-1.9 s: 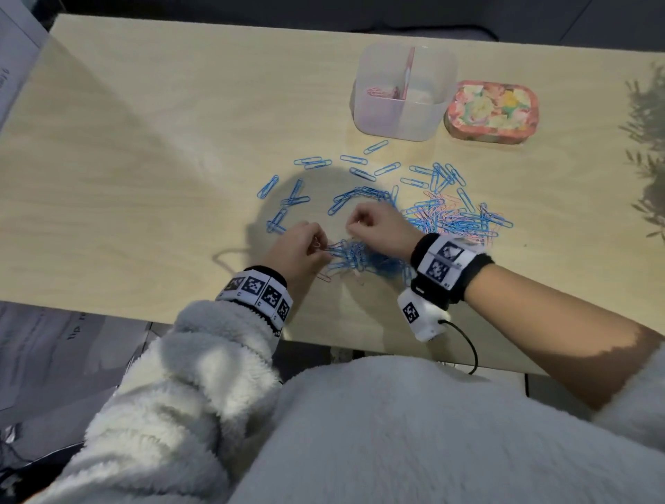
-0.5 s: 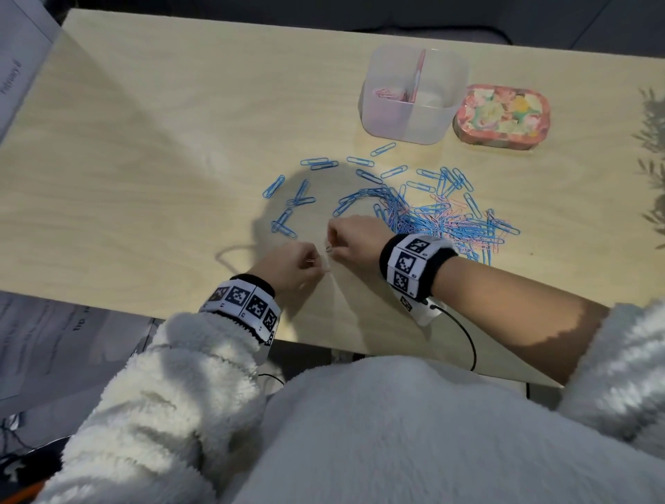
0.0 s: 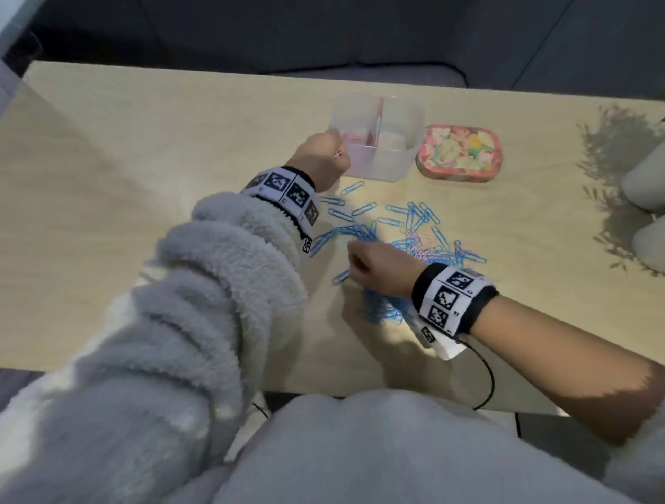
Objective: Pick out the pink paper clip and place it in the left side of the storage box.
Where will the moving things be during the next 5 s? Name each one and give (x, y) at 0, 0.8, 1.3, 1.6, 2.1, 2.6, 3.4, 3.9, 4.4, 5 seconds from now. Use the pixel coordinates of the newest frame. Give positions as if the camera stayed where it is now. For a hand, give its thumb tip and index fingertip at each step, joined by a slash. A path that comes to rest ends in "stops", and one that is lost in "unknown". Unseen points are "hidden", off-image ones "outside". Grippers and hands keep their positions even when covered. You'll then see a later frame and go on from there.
small bunch of blue paper clips: hidden hidden hidden (473, 270) (546, 286) (618, 303) (618, 303) (618, 303) (590, 290) (568, 280)
pink paper clip: hidden hidden hidden hidden hidden (447, 245) (477, 246) (508, 252) (497, 253) hidden
pink paper clip: hidden hidden hidden hidden hidden hidden (426, 238) (425, 231) (424, 224) hidden
left hand: (340, 155)/(336, 153) (329, 223)/(331, 224) (387, 288)/(387, 278) (379, 292)/(377, 276) (409, 312)/(395, 309) (437, 234)/(433, 225) (418, 229)/(419, 229) (453, 228)/(437, 239) (436, 230)/(427, 230) (449, 241)/(438, 237)
right hand: (352, 268)/(358, 269) (352, 110)/(342, 103) (426, 242)/(413, 242) (452, 267)/(444, 256) (512, 256)/(501, 248) (453, 250)/(458, 255) (489, 247)/(474, 247) (489, 255)/(491, 260) (479, 257)/(487, 271) (509, 258)/(511, 262)

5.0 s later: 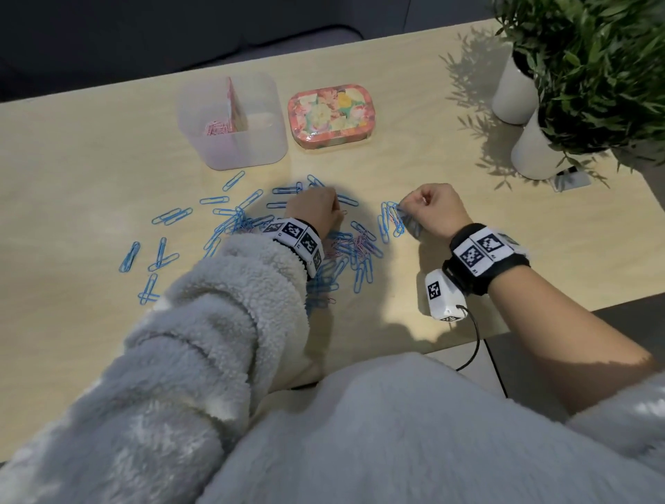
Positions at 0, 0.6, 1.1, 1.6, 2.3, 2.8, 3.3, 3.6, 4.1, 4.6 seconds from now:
small bunch of blue paper clips: (401, 220) (419, 214) hidden hidden hidden (417, 206) stops
pink paper clip: (394, 218) (394, 218) (377, 204) (279, 146) hidden hidden hidden hidden hidden hidden
left hand: (341, 207)/(333, 206) (335, 216)/(330, 217) (281, 176)/(292, 178) (198, 107)/(207, 101) (205, 227)/(219, 220) (253, 281)/(264, 268) (225, 252)/(223, 248) (224, 248)/(220, 246) (200, 228)/(214, 220) (243, 223)/(236, 224)
right hand: (401, 207)/(402, 211) (419, 196)/(419, 201) (387, 208)/(388, 215) (316, 157)/(312, 156) (222, 101)/(204, 100) (301, 218)/(292, 219) (260, 217)/(255, 219) (281, 206)/(276, 200) (257, 233)/(271, 232) (261, 245)/(269, 244)

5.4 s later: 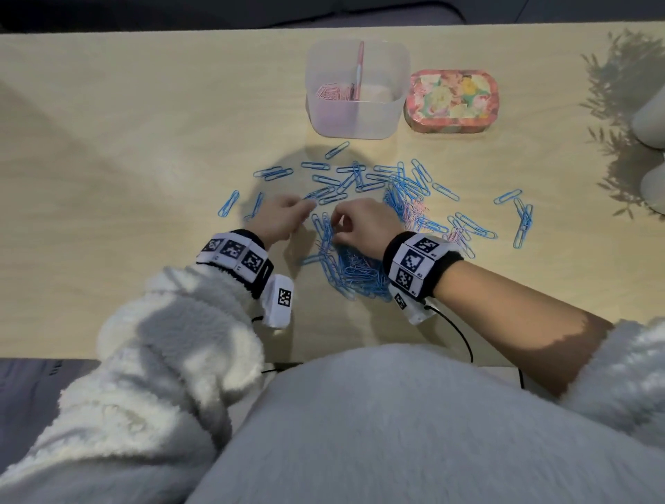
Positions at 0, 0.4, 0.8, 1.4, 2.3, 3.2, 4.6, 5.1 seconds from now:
left hand: (314, 199)/(305, 218) (319, 237)/(317, 237) (323, 235)/(317, 236) (344, 207)/(355, 209) (358, 220)/(352, 222) (333, 71)/(324, 75) (309, 244)/(313, 238) (325, 253)/(314, 250)
right hand: (333, 237)/(335, 226) (356, 220)/(355, 219) (365, 223)/(367, 221) (397, 223)/(385, 212) (394, 237)/(399, 231) (406, 126)/(411, 136) (345, 283)/(344, 251) (402, 224)/(404, 227)

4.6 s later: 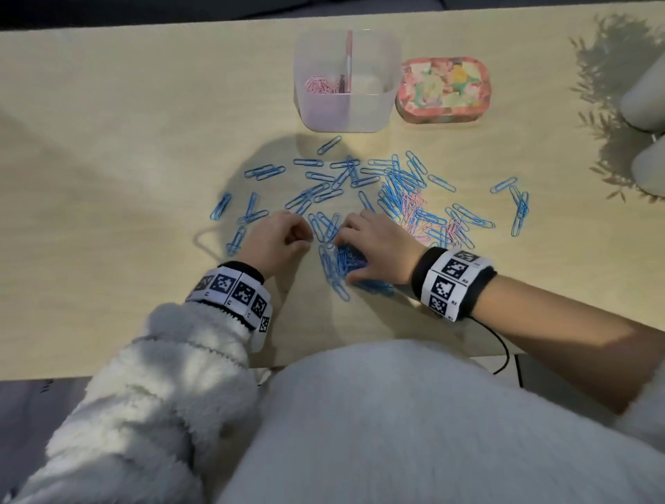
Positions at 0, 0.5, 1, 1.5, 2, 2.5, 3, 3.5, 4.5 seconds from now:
pink paper clip: hidden (359, 234) (356, 238) (400, 226) hidden hidden hidden hidden hidden
left hand: (307, 244)/(310, 238) (323, 252)/(312, 249) (302, 240)/(302, 240) (320, 256)/(313, 254) (334, 232)/(338, 239) (343, 233)/(341, 227) (352, 231)/(349, 232) (359, 234)/(349, 248) (363, 243)/(360, 244)
right hand: (345, 282)/(342, 248) (400, 218)/(402, 221) (363, 232)/(362, 230) (394, 203)/(391, 213) (394, 220)/(396, 224) (375, 254)/(380, 247) (414, 228)/(408, 226) (392, 245)/(390, 240) (407, 222)/(399, 222)

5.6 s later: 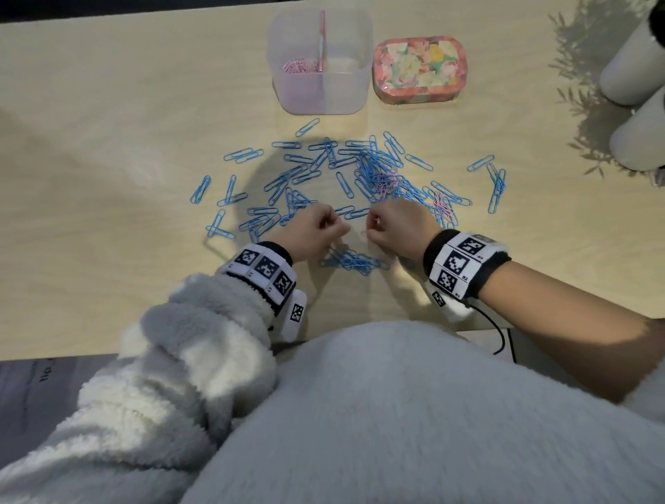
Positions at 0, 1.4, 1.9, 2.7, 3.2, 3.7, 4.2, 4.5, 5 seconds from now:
left hand: (348, 224)/(340, 231) (290, 86)/(300, 94) (283, 30)/(292, 21) (335, 211)/(338, 218) (356, 223)/(379, 200) (359, 194)/(364, 186) (365, 182)/(362, 175) (367, 184)/(362, 179) (352, 155)/(361, 159)
right hand: (371, 226)/(371, 228) (386, 257)/(391, 258) (361, 103)/(352, 112) (323, 28)/(319, 19) (410, 203)/(403, 201) (377, 188)/(387, 186) (425, 187)/(417, 181) (390, 217)/(384, 208) (401, 201)/(395, 200)

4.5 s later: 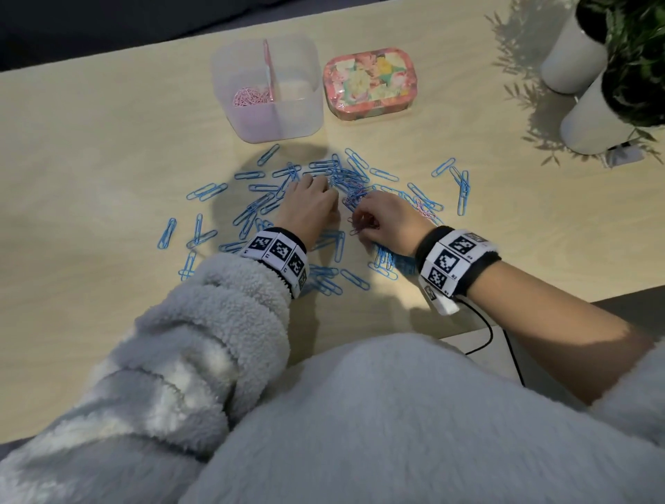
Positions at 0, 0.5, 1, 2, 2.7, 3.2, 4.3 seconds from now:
left hand: (337, 204)/(331, 199) (317, 179)/(327, 180) (349, 206)/(340, 197) (338, 193)/(334, 196) (357, 188)/(350, 184) (340, 183)/(340, 184) (353, 179)/(348, 176)
right hand: (364, 233)/(357, 225) (372, 217)/(366, 216) (363, 191)/(362, 189) (375, 193)/(377, 194) (380, 159)/(383, 176) (403, 167)/(399, 167) (398, 170)/(382, 163)

